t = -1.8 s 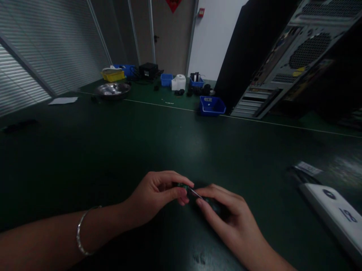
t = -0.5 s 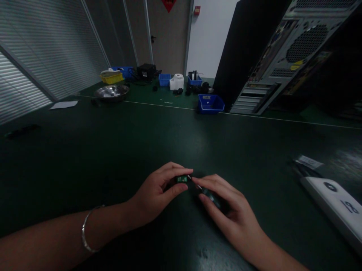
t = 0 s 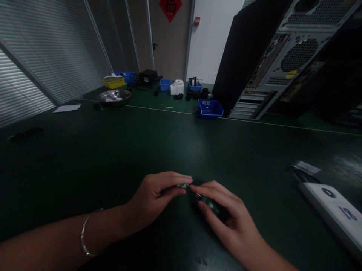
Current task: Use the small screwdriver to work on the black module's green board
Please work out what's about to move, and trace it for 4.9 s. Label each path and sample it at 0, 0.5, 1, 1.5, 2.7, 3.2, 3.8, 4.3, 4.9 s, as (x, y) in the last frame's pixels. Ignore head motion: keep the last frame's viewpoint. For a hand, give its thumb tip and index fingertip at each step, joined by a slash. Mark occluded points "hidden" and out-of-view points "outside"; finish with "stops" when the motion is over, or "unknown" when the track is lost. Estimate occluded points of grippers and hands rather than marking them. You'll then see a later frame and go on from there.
small green-handled screwdriver: (205, 199) (205, 200) (204, 202) (213, 191) (216, 200) (212, 212) (210, 215) (214, 217) (222, 206)
small black module housing: (182, 186) (180, 186) (181, 184) (185, 213) (185, 187) (189, 201) (188, 204) (191, 201) (181, 181)
tiny green circuit board: (182, 187) (183, 187) (179, 182) (192, 221) (200, 205) (196, 205) (193, 207) hidden hidden
left hand: (184, 191)/(194, 182) (186, 192)/(194, 185) (183, 184)/(190, 184) (194, 229)/(196, 225) (191, 201)/(192, 178) (197, 224)/(196, 196) (199, 229)/(192, 200) (195, 197)/(198, 195) (181, 177)/(186, 176)
right hand: (202, 205)/(188, 190) (203, 203)/(190, 191) (201, 206)/(188, 195) (210, 195)/(202, 182) (203, 212)/(205, 204) (198, 214)/(203, 213) (197, 218)/(201, 218) (195, 218)/(205, 222) (204, 203)/(211, 207)

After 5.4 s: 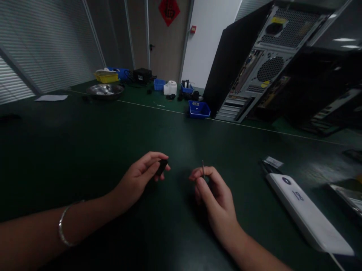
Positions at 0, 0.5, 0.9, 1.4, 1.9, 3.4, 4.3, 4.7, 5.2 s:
small green-handled screwdriver: (204, 178) (183, 181) (185, 184) (185, 184) (183, 186) (186, 182) (186, 185) (189, 181) (189, 178)
small black module housing: (162, 166) (162, 168) (163, 169) (161, 170) (164, 171) (169, 166) (162, 171) (166, 173) (163, 194)
tiny green circuit board: hidden (161, 169) (163, 170) (163, 172) (164, 172) (167, 168) (163, 171) (164, 171) (169, 183)
left hand: (162, 161)/(168, 159) (168, 176)/(177, 165) (168, 175)/(173, 169) (170, 180)/(174, 170) (170, 180)/(174, 170) (166, 169)/(177, 160) (168, 176)/(176, 172) (169, 174)/(177, 173) (172, 209)/(177, 206)
right hand: (198, 177)/(195, 178) (183, 188)/(175, 175) (180, 187)/(173, 175) (179, 184)/(171, 177) (177, 188)/(170, 180) (179, 185)/(174, 176) (180, 188)/(174, 182) (184, 182)/(179, 176) (185, 181)/(179, 173)

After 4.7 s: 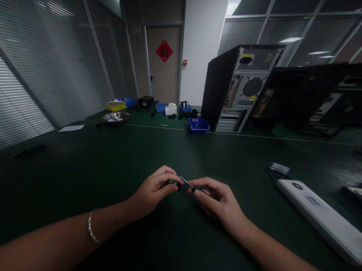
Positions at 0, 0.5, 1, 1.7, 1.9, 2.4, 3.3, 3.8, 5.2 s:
small green-handled screwdriver: (197, 190) (197, 187) (198, 197) (207, 187) (202, 192) (201, 194) (200, 195) (195, 195) hidden
small black module housing: (175, 185) (174, 206) (176, 216) (179, 191) (180, 194) (179, 193) (175, 178) (175, 185) (177, 188)
tiny green circuit board: (173, 183) (178, 195) (185, 208) (191, 189) (186, 195) (184, 193) hidden hidden hidden
left hand: (178, 186)/(185, 184) (184, 221)/(189, 218) (189, 254)/(178, 210) (185, 207)/(187, 184) (186, 212)/(188, 187) (189, 211)/(188, 187) (174, 177)/(181, 170) (177, 179)/(186, 174) (180, 183)/(184, 181)
right hand: (192, 190)/(187, 187) (193, 189)/(187, 183) (197, 210)/(188, 197) (193, 194)/(198, 186) (188, 200)/(191, 190) (188, 199)/(191, 190) (189, 198)/(190, 192) (189, 198)/(183, 193) unknown

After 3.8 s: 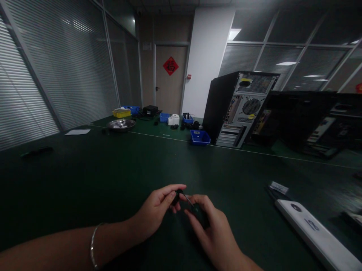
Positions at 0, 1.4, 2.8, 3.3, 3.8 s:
left hand: (179, 192)/(187, 187) (182, 195)/(185, 194) (180, 204)/(185, 199) stops

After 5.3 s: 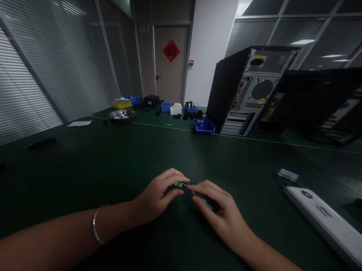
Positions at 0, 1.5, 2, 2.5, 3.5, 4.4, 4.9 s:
small green-handled screwdriver: (200, 196) (202, 200) (203, 191) (203, 193) (211, 195) (202, 203) (202, 204)
small black module housing: (179, 184) (177, 186) (177, 196) (177, 206) (186, 191) (186, 199) (182, 191)
tiny green circuit board: (179, 184) (178, 186) (184, 196) (191, 208) (194, 196) (188, 202) hidden
left hand: (183, 189)/(193, 183) (184, 192)/(191, 189) (189, 214)/(193, 222) (194, 224)/(186, 207) (191, 206)/(190, 183) (189, 221)/(192, 196) (185, 188)/(192, 188)
right hand: (194, 197)/(184, 189) (193, 202)/(184, 197) (198, 192)/(190, 185) (197, 196)/(193, 190) (198, 200)/(200, 194) (192, 209)/(192, 206) (190, 212)/(191, 205)

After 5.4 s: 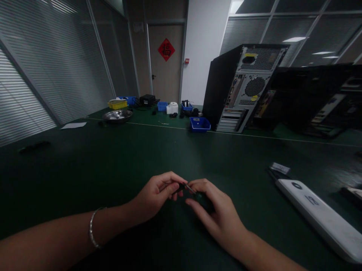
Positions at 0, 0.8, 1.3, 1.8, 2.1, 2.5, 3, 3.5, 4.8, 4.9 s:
small black module housing: (179, 187) (175, 181) (176, 182) (174, 179) (175, 182) (172, 178) (171, 178) (177, 182) (176, 182) (174, 179)
left hand: (181, 185)/(188, 185) (180, 188)/(183, 180) (182, 190)/(185, 182) (180, 179)/(178, 171) (183, 190)/(177, 178) (179, 181)/(178, 175) (178, 183)/(180, 176) (181, 189)/(184, 178) stops
right hand: (189, 202)/(187, 198) (191, 198)/(183, 189) (190, 199)/(181, 191) (191, 196)/(183, 186) (190, 198)/(181, 186) (188, 199)/(179, 191) (191, 196)/(181, 185) (191, 196)/(182, 186) stops

